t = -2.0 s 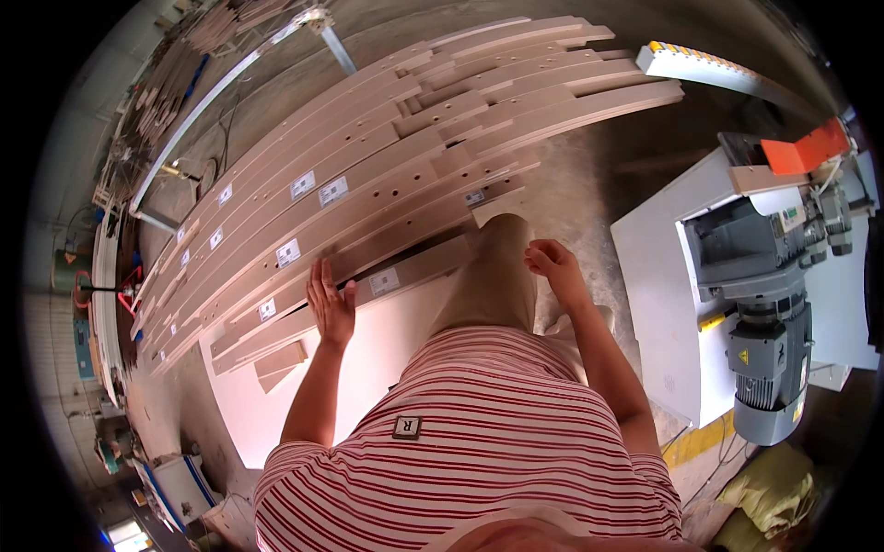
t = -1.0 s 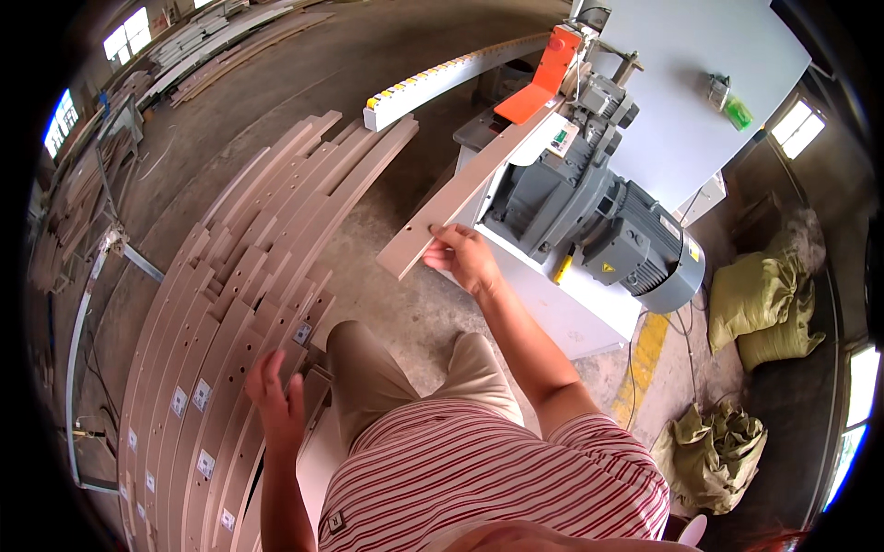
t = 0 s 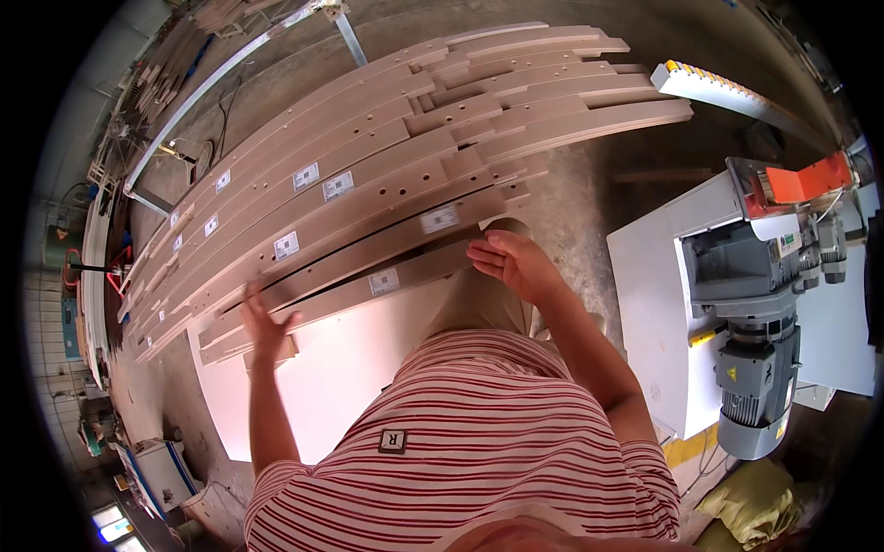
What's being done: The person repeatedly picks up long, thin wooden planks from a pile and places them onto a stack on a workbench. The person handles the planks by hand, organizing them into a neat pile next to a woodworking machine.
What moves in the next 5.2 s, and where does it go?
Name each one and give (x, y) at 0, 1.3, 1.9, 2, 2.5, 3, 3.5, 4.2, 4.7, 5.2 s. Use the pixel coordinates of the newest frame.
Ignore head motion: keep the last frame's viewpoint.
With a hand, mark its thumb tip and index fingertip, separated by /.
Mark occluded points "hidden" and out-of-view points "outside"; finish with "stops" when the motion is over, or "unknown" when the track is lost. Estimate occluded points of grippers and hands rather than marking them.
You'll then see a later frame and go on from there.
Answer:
left hand: (293, 311)/(259, 280) (352, 120)/(330, 106) (344, 121)/(333, 106) (341, 120)/(331, 106) (337, 122)/(328, 109) stops
right hand: (499, 238)/(487, 234) (586, 328)/(593, 321) (572, 329)/(587, 319) (569, 330)/(585, 318) (564, 330)/(583, 315) stops

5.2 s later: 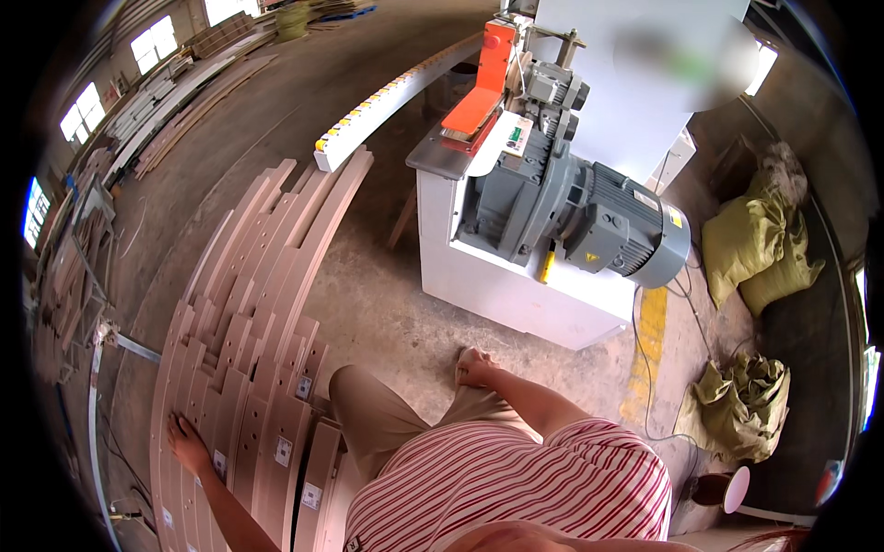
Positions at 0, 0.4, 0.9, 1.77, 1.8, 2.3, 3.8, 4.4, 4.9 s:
long wooden plank with label: hidden hidden hidden (480, 129) (480, 129) (480, 129) (427, 206) (390, 258) (277, 465)
left hand: (181, 420)/(170, 416) (181, 420)/(171, 416) (181, 421)/(171, 416) (181, 422)/(171, 416) (181, 422)/(171, 417) (182, 425)/(172, 420) (246, 385)/(238, 371) (349, 418)/(310, 376) outside
right hand: (459, 384)/(458, 366) (459, 383)/(458, 366) (459, 383)/(458, 366) (460, 380)/(457, 365) (460, 380)/(456, 366) (447, 273)/(446, 277) (415, 236)/(405, 248) (366, 336)/(358, 337) (321, 343)/(317, 344)

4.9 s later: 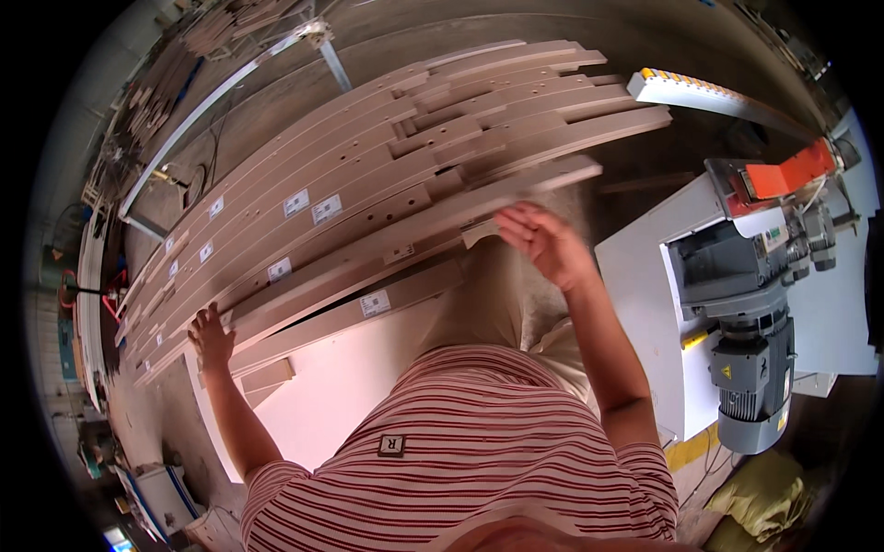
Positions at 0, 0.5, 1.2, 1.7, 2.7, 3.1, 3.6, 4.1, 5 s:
long wooden plank with label: (370, 253) (354, 262) (366, 247) stops
left hand: (242, 328)/(222, 297) (304, 304)/(272, 281) (394, 185)/(380, 150) (399, 132)/(375, 114) (397, 101)/(380, 91) (388, 100)/(371, 91) (379, 106)/(371, 91) (370, 112)/(369, 91) (377, 111)/(370, 98)
right hand: (539, 210)/(531, 207) (502, 246)/(494, 236) (573, 321)/(567, 324) (577, 328)/(573, 330) stops

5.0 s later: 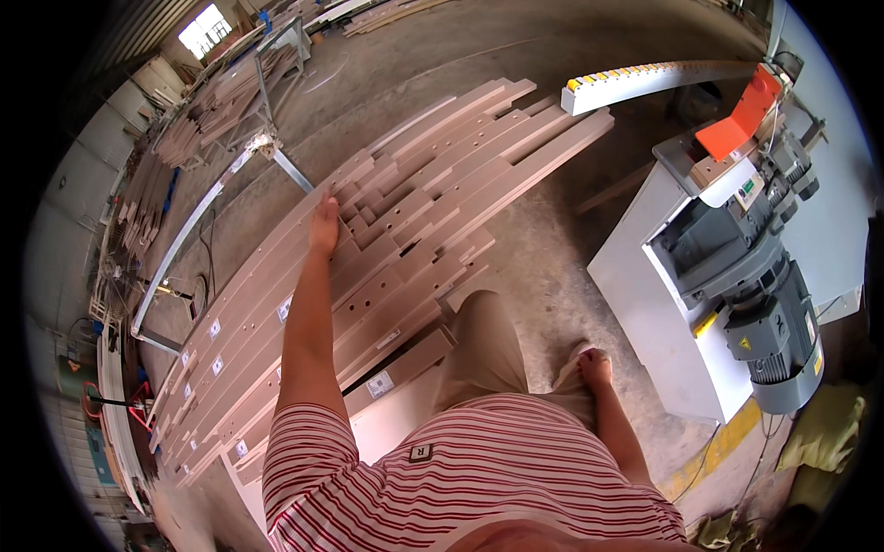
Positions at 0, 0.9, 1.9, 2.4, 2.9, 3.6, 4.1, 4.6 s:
wooden plank with drilled holes: (718, 166) (718, 166) (573, 242) (358, 344) (366, 338) (367, 325) stops
left hand: (340, 205)/(331, 193) (337, 207)/(321, 196) (462, 353)/(459, 293) (302, 418)/(274, 381) (372, 356)/(352, 326) (392, 244)/(354, 219) (373, 255)/(342, 230) (369, 251)/(342, 228)
right hand: (582, 355)/(580, 358) (584, 350)/(582, 353) (512, 304)/(506, 295) (459, 292)/(452, 294) (542, 310)/(534, 311) (577, 361)/(575, 363) stops

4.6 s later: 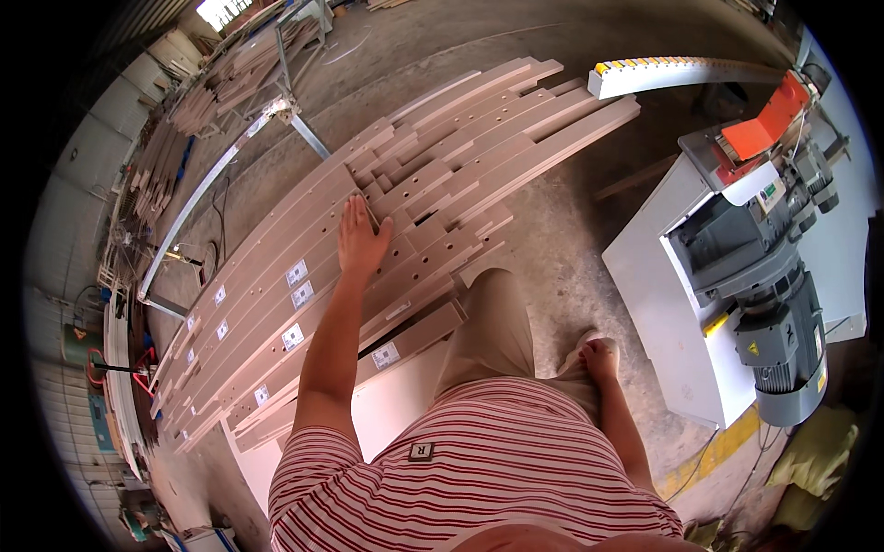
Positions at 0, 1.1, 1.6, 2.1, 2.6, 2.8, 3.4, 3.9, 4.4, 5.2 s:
shorter wooden plank with label: hidden hidden hidden hidden hidden hidden (736, 163) (736, 163) (722, 176) (547, 237)
left hand: (383, 220)/(356, 196) (356, 180)/(331, 172) (350, 171)/(326, 168) (339, 174)/(329, 168) (349, 174)/(329, 169) (351, 174)/(329, 169) (352, 171)/(329, 169) (351, 172)/(327, 169) (351, 172)/(332, 169) (438, 320)/(433, 261)
right hand: (585, 345)/(583, 347) (586, 344)/(585, 348) (585, 345)/(585, 348) (585, 345)/(585, 347) (585, 345)/(585, 347) (584, 345)/(584, 347) (582, 346)/(584, 346) (605, 306)/(599, 311) (708, 188)/(697, 188) (517, 266)/(507, 258)

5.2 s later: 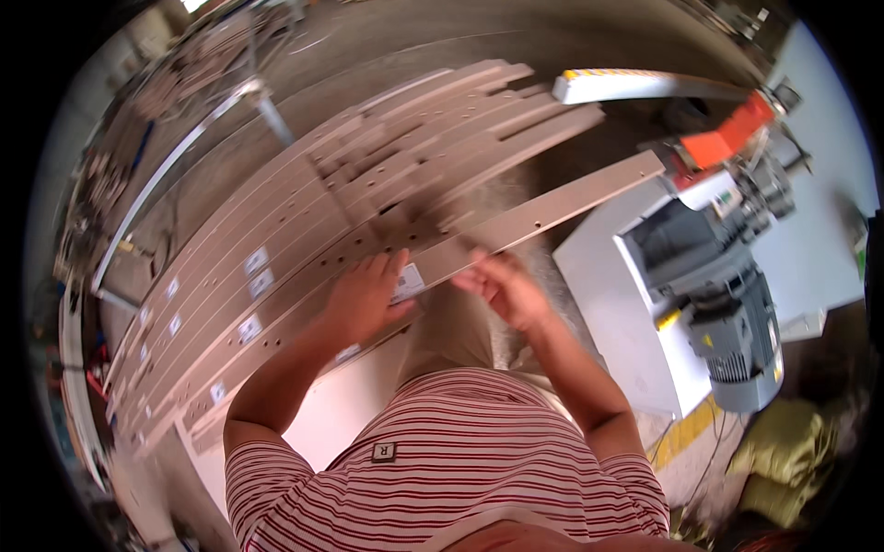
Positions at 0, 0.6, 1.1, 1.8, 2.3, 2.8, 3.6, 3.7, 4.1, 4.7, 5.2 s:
shorter wooden plank with label: (518, 225) (266, 328) (271, 328) (273, 319) (285, 305) stops
left hand: (403, 308)/(400, 249) (263, 305)/(243, 281) (260, 301)/(243, 283) (280, 276)/(277, 268) (294, 243)/(279, 225) (296, 312)/(281, 278) (372, 256)/(374, 236) (372, 256)/(374, 237) (373, 255)/(371, 241) (361, 262)/(352, 219) (357, 258)/(357, 235)
right hand: (483, 255)/(472, 247) (473, 261)/(463, 262) (531, 294)/(524, 295) (534, 309)/(528, 310) (530, 318)/(523, 319) (534, 319)/(527, 320) (530, 325)/(524, 327) (531, 326)/(526, 328) (531, 326)/(526, 328) (530, 328)/(523, 328) (541, 309)/(534, 312)

